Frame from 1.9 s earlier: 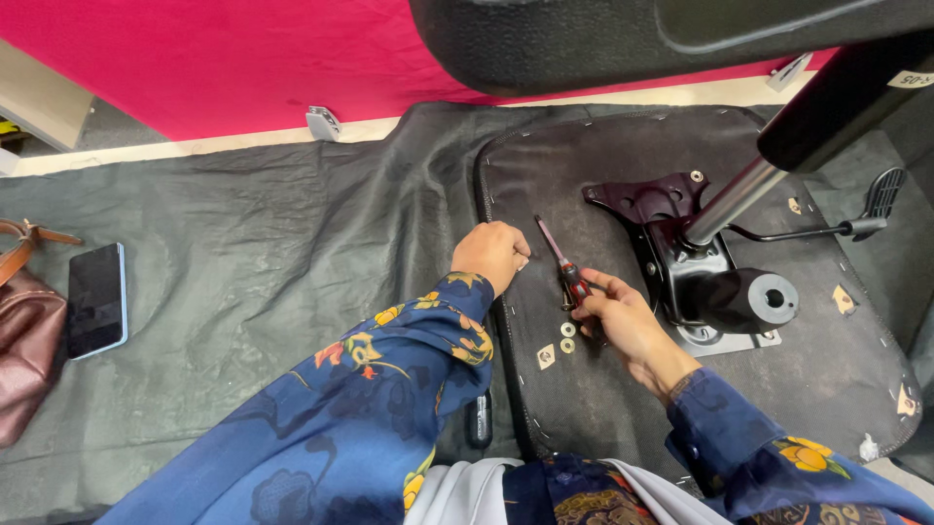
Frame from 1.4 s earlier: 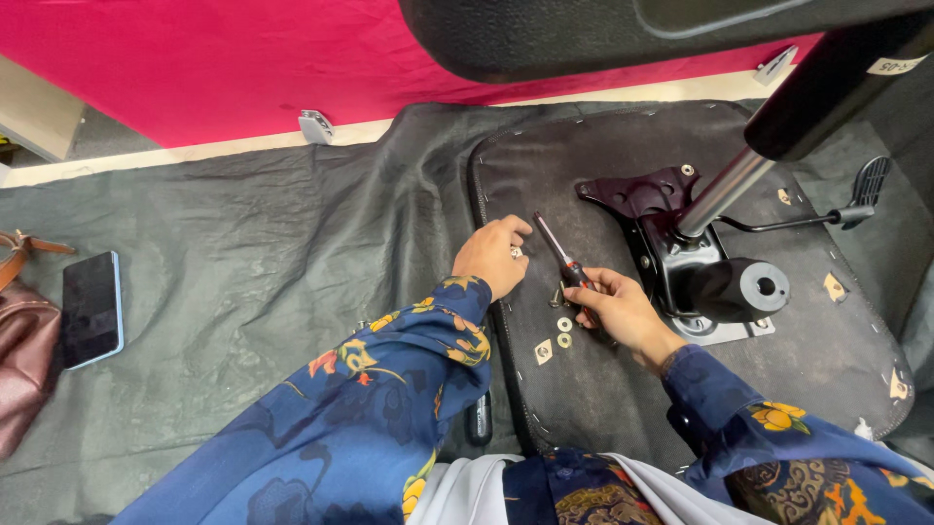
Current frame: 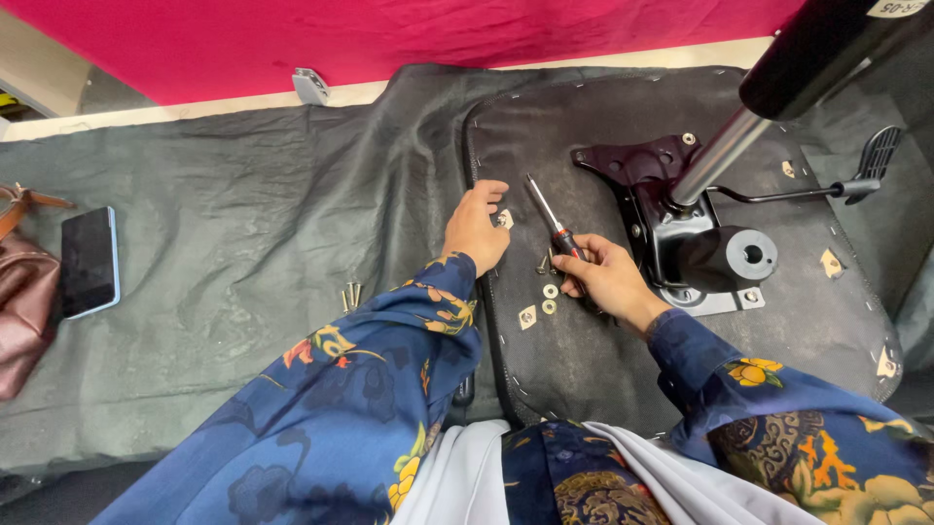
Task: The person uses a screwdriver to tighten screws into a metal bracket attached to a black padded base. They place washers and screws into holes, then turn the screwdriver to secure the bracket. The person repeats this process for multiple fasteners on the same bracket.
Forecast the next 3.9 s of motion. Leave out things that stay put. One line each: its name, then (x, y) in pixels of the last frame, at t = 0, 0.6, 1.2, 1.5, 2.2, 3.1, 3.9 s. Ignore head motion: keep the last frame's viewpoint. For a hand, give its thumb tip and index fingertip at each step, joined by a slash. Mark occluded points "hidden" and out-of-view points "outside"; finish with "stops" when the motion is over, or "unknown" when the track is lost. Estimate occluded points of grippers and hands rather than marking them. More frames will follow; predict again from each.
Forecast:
left hand: (497, 229)/(502, 190) (511, 220)/(497, 215) (499, 219)/(500, 215) (517, 218)/(501, 216) (492, 209)/(500, 186) (515, 214)/(498, 208) (516, 217)/(503, 207)

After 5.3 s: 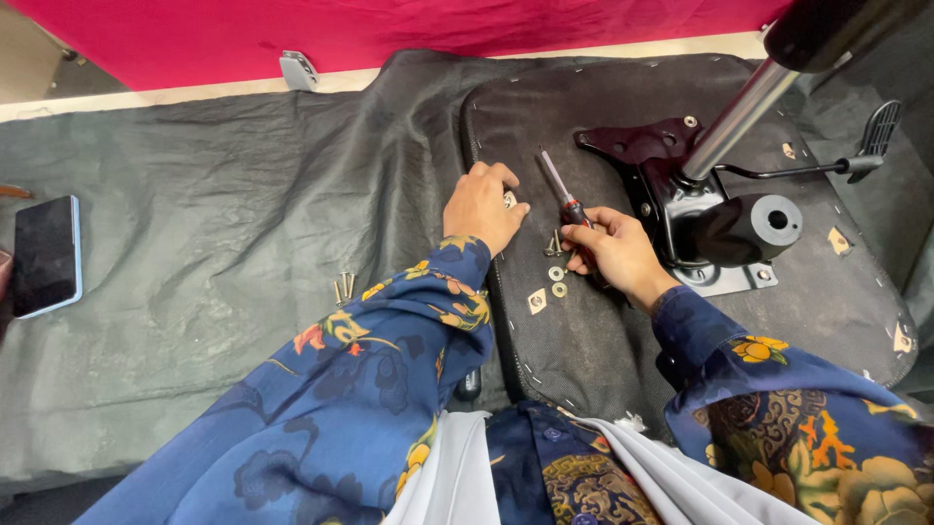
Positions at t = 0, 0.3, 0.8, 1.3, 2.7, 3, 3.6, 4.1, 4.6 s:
left hand: (522, 208)/(512, 190) (512, 206)/(493, 207) (509, 206)/(501, 201) (512, 201)/(494, 198) (506, 204)/(514, 200) (514, 197)/(504, 180) (507, 202)/(521, 192) (501, 204)/(506, 200) (510, 204)/(495, 204)

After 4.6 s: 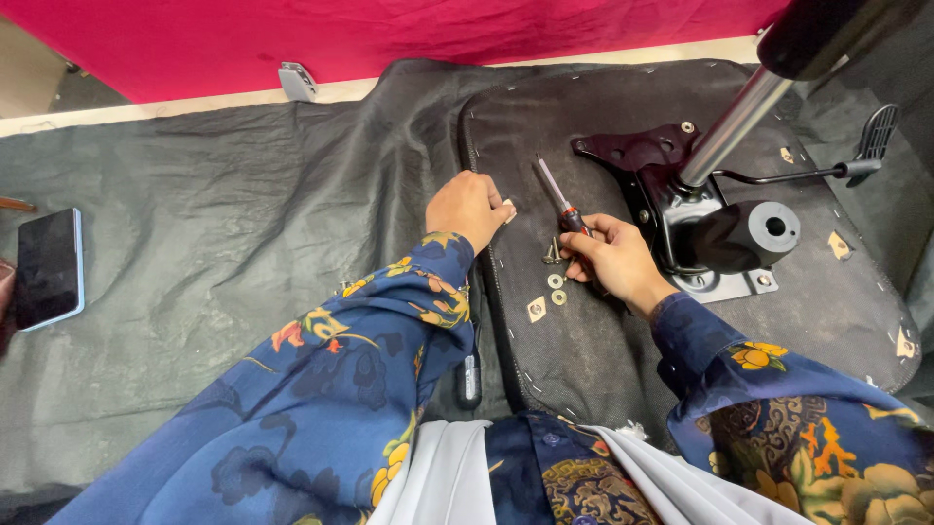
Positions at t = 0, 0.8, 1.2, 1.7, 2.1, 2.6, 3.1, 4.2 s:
left hand: (510, 212)/(494, 212) (510, 211)/(499, 189) (505, 209)/(506, 183) (509, 210)/(500, 183) (505, 206)/(512, 178) (509, 211)/(500, 182) (504, 212)/(507, 177) (504, 212)/(504, 194)

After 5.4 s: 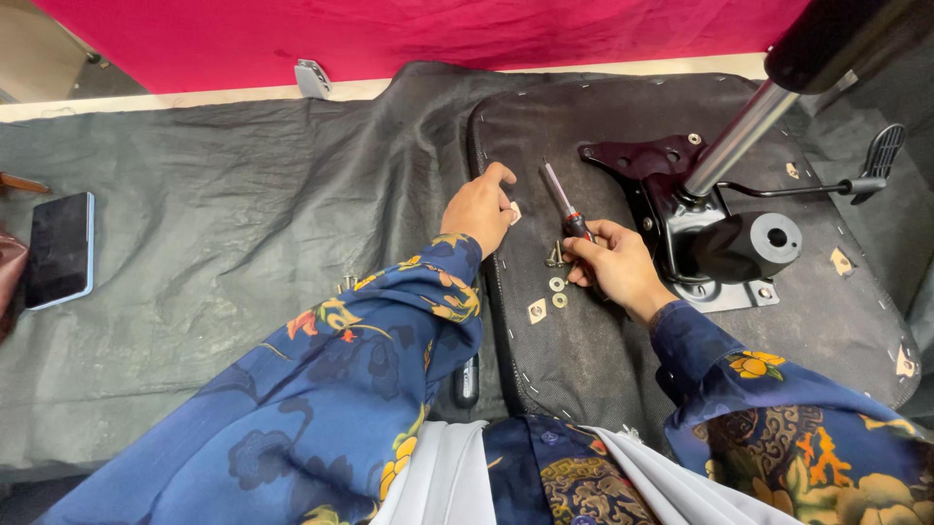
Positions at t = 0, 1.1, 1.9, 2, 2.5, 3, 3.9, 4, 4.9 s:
left hand: (513, 212)/(509, 184) (509, 210)/(516, 194) (512, 211)/(511, 175) (510, 212)/(512, 176) (508, 212)/(529, 187) (512, 216)/(508, 177) (513, 214)/(510, 182) stops

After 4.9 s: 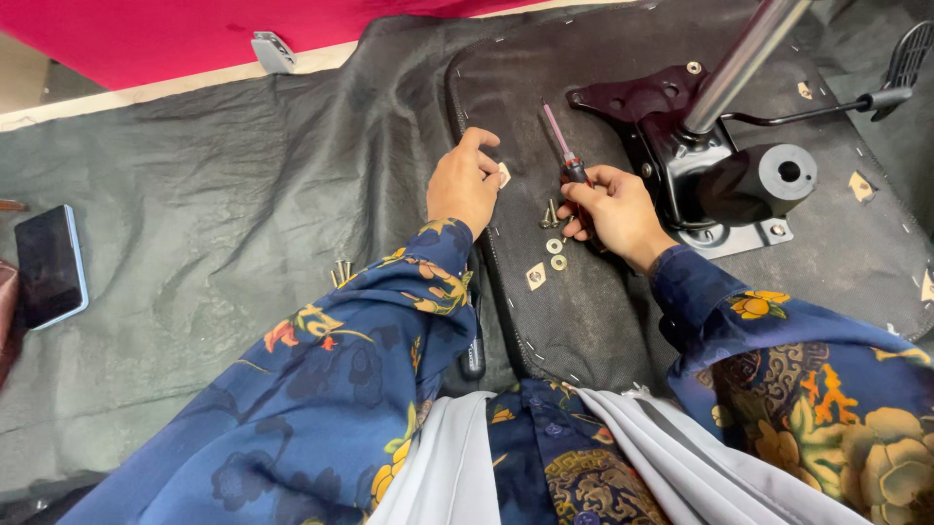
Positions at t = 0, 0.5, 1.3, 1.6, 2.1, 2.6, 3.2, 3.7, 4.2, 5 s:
screwdriver with red and black handle: (569, 159) (591, 194) (561, 219) (557, 215) (574, 214) (649, 40) (612, 22) (600, 26) (585, 33) (583, 32)
silver screw with washer: hidden (576, 183) (576, 183) (574, 172) (559, 139) (554, 111) (554, 116) (558, 123) (559, 126) (563, 119)
left hand: (500, 177)/(493, 145) (501, 173)/(487, 145) (563, 192)/(553, 170) (573, 179)/(575, 163) (558, 151)/(563, 125) (560, 117)/(559, 111) (565, 126)/(568, 116) (568, 131)/(572, 120) (567, 135)/(572, 124) (572, 129)/(573, 122)
right hand: (568, 188)/(565, 187) (581, 227)/(600, 207) (563, 259)/(583, 237) (561, 256)/(579, 236) (570, 247)/(585, 239) (622, 107)/(647, 90) (614, 88)/(645, 54) (613, 83)/(634, 50) (612, 75)/(621, 43) (608, 80)/(616, 46)

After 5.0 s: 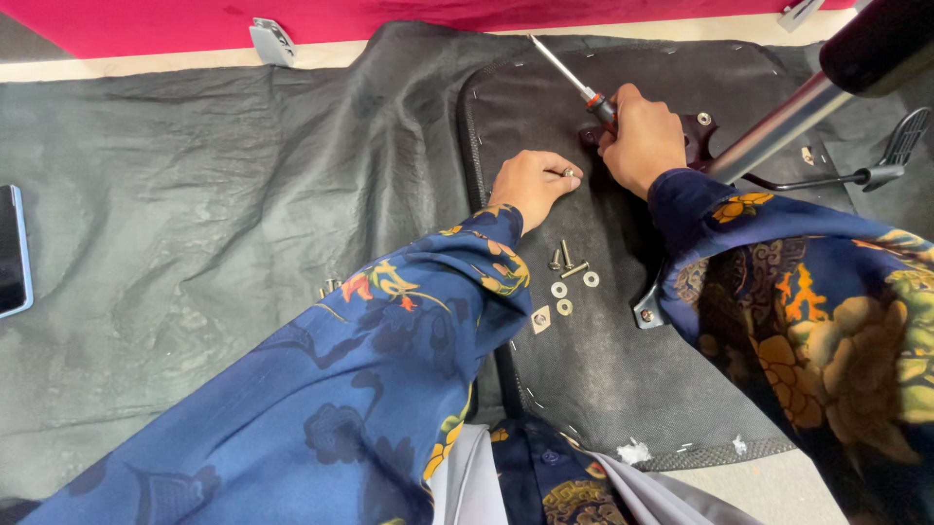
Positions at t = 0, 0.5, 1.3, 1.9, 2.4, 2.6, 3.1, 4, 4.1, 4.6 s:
screwdriver with red and black handle: (590, 96) (597, 73) (636, 82) (646, 73) (637, 73) (644, 77) (646, 73) (618, 111) stops
silver screw with washer: (568, 174) (569, 175) (583, 145) hidden hidden hidden (582, 141) (582, 141) (582, 141) (574, 150)
left hand: (574, 182)/(575, 176) (573, 179)/(571, 173) (576, 152)/(577, 141) (584, 145)/(589, 123) (585, 147)/(586, 127) (587, 154)/(583, 121) (583, 187)/(576, 143) (582, 252)/(560, 193) stops
right hand: (608, 141)/(618, 112) (575, 132)/(599, 122) (591, 141)/(618, 120) (595, 124)/(624, 107) (587, 127)/(619, 120) (590, 125)/(622, 113) (617, 96)/(633, 106) (634, 104)/(638, 78) (634, 103)/(636, 76) (625, 104)/(634, 84)

